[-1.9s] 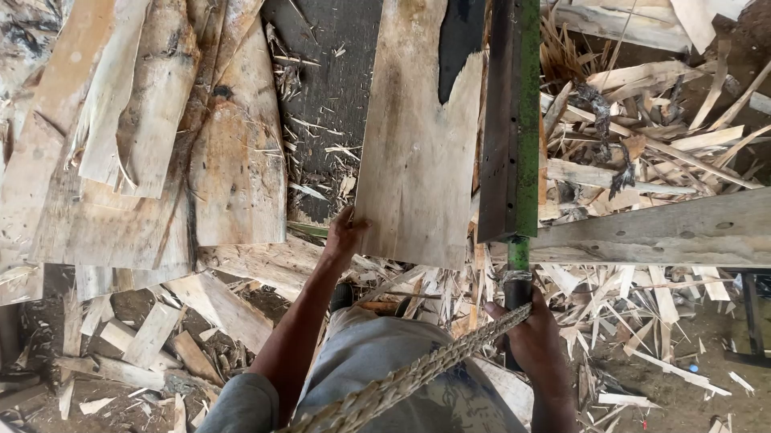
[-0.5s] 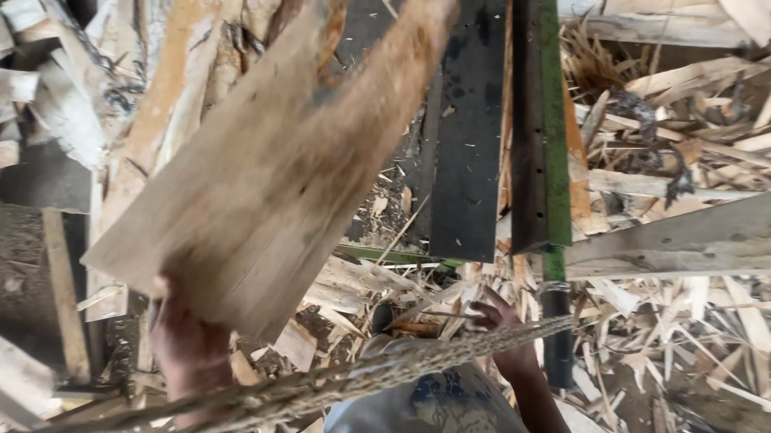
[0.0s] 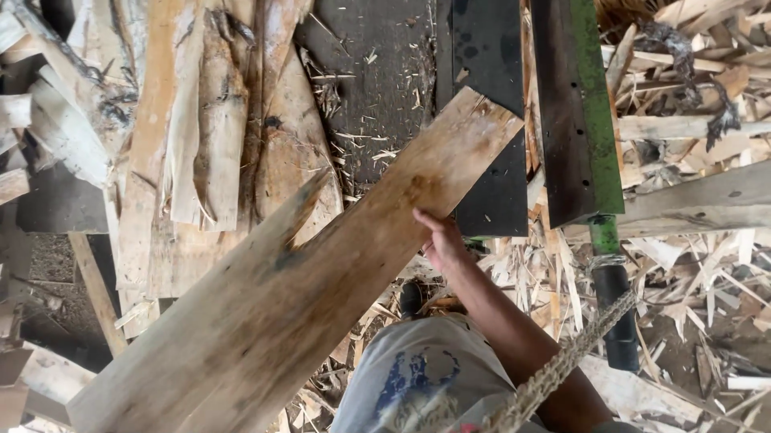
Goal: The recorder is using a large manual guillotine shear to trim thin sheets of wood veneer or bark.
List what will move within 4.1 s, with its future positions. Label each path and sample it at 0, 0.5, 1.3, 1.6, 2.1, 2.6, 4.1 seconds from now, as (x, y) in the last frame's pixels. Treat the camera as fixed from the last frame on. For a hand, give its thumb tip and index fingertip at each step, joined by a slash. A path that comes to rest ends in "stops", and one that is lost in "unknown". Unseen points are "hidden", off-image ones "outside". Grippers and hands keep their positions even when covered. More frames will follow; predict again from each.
green guillotine shear blade arm with handle: (578, 114) (578, 114) (578, 114) (578, 114) (578, 114) (580, 115) (622, 146)
wide notched veneer sheet: (295, 283) (327, 282) (404, 283) (468, 259) (503, 248) (512, 240) (512, 241)
right hand: (420, 211)/(412, 207) (435, 329)/(433, 305) (528, 313)/(516, 312) (572, 304)/(563, 302) (616, 289)/(597, 289) (611, 290)/(611, 268) (607, 293)/(624, 275)

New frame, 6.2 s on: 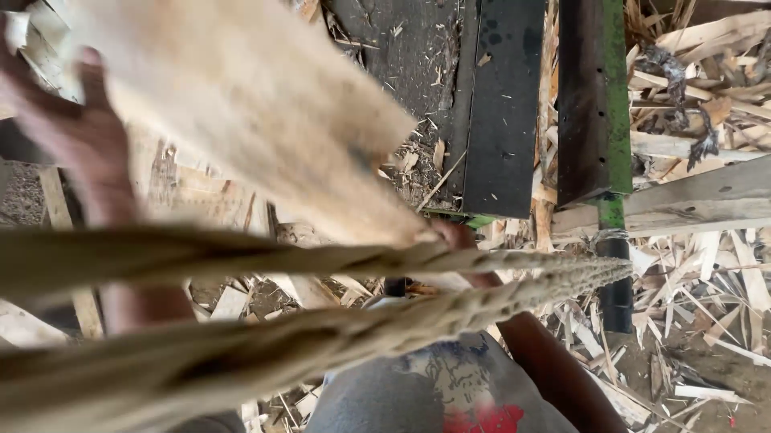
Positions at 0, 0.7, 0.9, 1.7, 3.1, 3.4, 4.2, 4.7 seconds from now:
wide notched veneer sheet: (259, 114) (413, 107) (409, 109) (409, 112) hidden hidden hidden hidden
long pale veneer sheet with ragged end: (221, 90) (221, 90) (221, 90) (221, 90) (221, 90) (221, 90) (203, 69) (220, 94)
left hand: (120, 98)/(53, 67) (387, 191)/(388, 185) (394, 200)/(396, 194) (394, 222)/(394, 211) outside (226, 339)/(236, 332) (213, 189)/(187, 181) (236, 213)/(247, 212)
right hand: (429, 206)/(430, 201) (457, 231)/(464, 218) (448, 243)/(451, 232) (446, 248)/(445, 243) outside (209, 343)/(207, 334) (319, 297)/(323, 286) (319, 288)/(322, 278)

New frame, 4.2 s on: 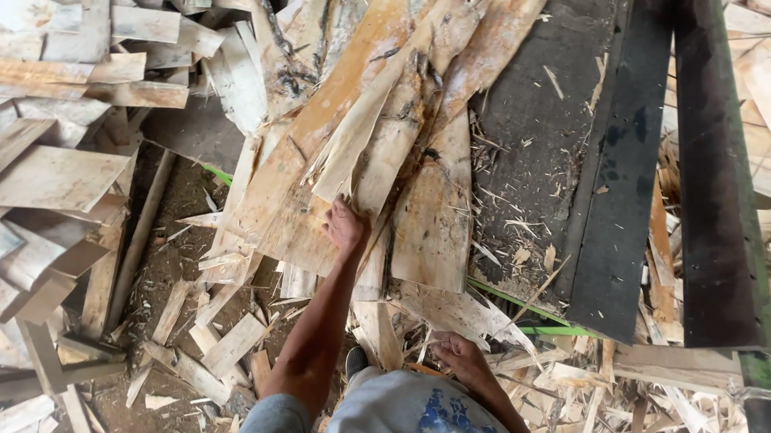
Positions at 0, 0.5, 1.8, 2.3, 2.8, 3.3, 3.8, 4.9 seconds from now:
long pale veneer sheet with ragged end: (388, 114) (405, 138) (435, 225) (441, 221) (441, 213) (435, 217) (434, 226) (501, 217)
dark grey bark scrap: hidden (418, 118) (439, 175) (445, 179) (461, 186) (482, 177) hidden hidden
left hand: (368, 212)/(346, 197) (397, 239)/(404, 242) (384, 315)/(365, 278) (385, 317)/(365, 279) (381, 299)/(358, 268) (372, 265)/(366, 261) (381, 270)/(378, 260) (421, 283)/(425, 255)
right hand: (437, 346)/(434, 336) (445, 336)/(440, 327) (457, 240)/(478, 215) (416, 212)/(446, 198) (449, 209)/(462, 204) (477, 212)/(473, 213) (681, 189)/(682, 200) (512, 243)/(511, 239)

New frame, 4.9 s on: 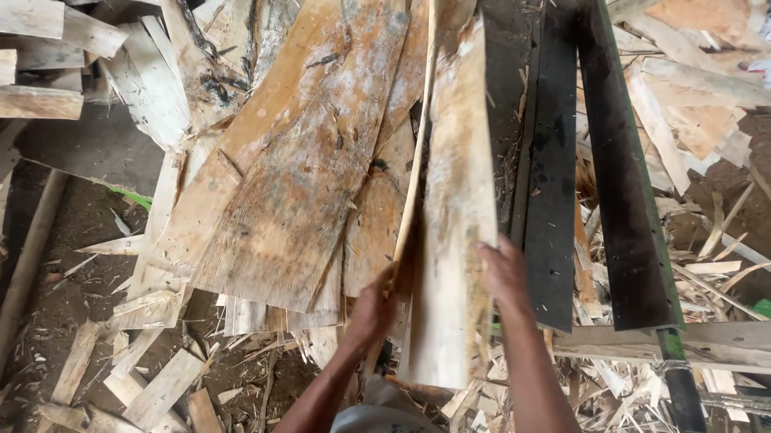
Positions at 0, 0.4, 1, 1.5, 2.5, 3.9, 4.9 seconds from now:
green guillotine shear blade arm with handle: (624, 186) (624, 186) (624, 186) (624, 186) (615, 218) (600, 231) (610, 212)
long pale veneer sheet with ragged end: (455, 210) (550, 211) (517, 255) (548, 245) (545, 221) (514, 223) (575, 218)
veneer sheet with reddish knot: (416, 180) (365, 212) (380, 217) stops
short curled white veneer piece: hidden hidden hidden (466, 261) (465, 231) (436, 223) (505, 248)
left hand: (394, 293)/(392, 263) (405, 284)/(390, 261) (450, 317)/(455, 321) (521, 386)/(506, 363) (513, 310)/(507, 309) (482, 316)/(464, 318) (580, 236)/(575, 225)
right hand: (480, 242)/(476, 236) (592, 253)/(585, 243) (536, 321)/(532, 315) (561, 345)/(553, 332) (625, 383)/(648, 348) (617, 376)/(627, 362) (633, 379)/(639, 366)

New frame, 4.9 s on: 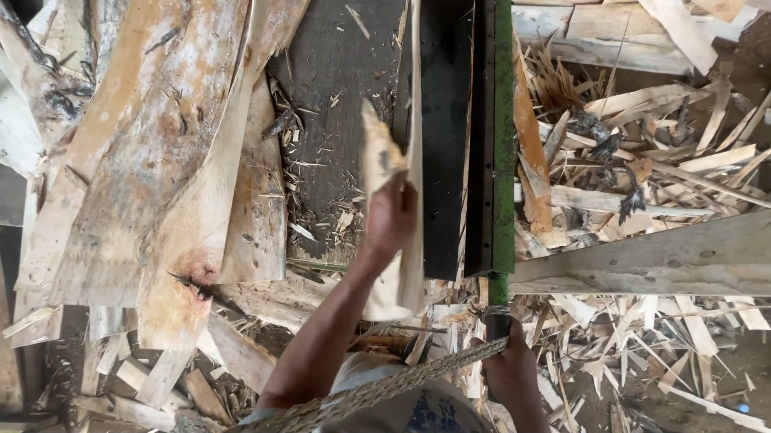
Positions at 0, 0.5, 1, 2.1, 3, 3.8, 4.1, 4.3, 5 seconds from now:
green guillotine shear blade arm with handle: (492, 144) (498, 150) (496, 154) (496, 154) (496, 154) (499, 154) (498, 155) (491, 160) (485, 158)
long pale veneer sheet with ragged end: (404, 168) (374, 171) (361, 192) (340, 187) (291, 220) (251, 227) (250, 168) (258, 145) (267, 141)
short curled white veneer piece: (385, 204) (349, 235) (330, 249) (163, 142) (134, 179) stops
left hand: (408, 189)/(411, 175) (333, 227)/(337, 219) (328, 252)/(326, 228) (314, 264)/(321, 257) (253, 253)/(267, 249) (291, 222)/(299, 216) (281, 184)/(289, 179) (296, 157)/(298, 158) (305, 161)/(309, 161)
right hand: (473, 339)/(495, 322) (476, 340)/(492, 324) (452, 326)/(445, 314) (294, 278)/(311, 234) (389, 296)/(387, 287) (506, 369)/(503, 324) (489, 356)/(509, 316) (482, 349)/(501, 318) (461, 333)/(475, 318)

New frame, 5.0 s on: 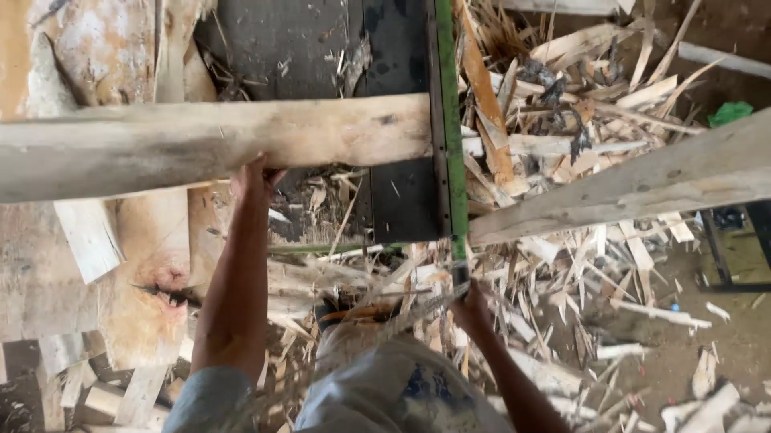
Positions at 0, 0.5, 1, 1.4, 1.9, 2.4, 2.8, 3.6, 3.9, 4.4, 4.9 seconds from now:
green guillotine shear blade arm with handle: (447, 126) (463, 108) (460, 110) (462, 108) (469, 107) (459, 114) (450, 122) (447, 123) (448, 126) (435, 123) (447, 116)
long pale veneer sheet with ragged end: (217, 142) (256, 170) (312, 161) (319, 168) (389, 150) (401, 141) (402, 137) (398, 137) (396, 140) (392, 136) (389, 128)
left hand: (264, 158)/(267, 157) (290, 144)/(302, 152) (272, 231)/(230, 218) (280, 257)/(270, 250) (374, 230)/(374, 225) (386, 203)/(387, 203) (390, 190)/(384, 185) (388, 189)/(379, 188) (387, 189)/(379, 188) (382, 184)/(381, 187) (378, 179)/(378, 177)
right hand: (453, 301)/(464, 284) (489, 308)/(491, 289) (478, 300)/(492, 277) (484, 313)/(490, 281) (492, 306)/(502, 274) (482, 306)/(498, 262) (474, 308)/(493, 265) (473, 307)/(489, 265) (471, 309)/(483, 270) (439, 305)/(452, 277) (470, 299)/(479, 269)

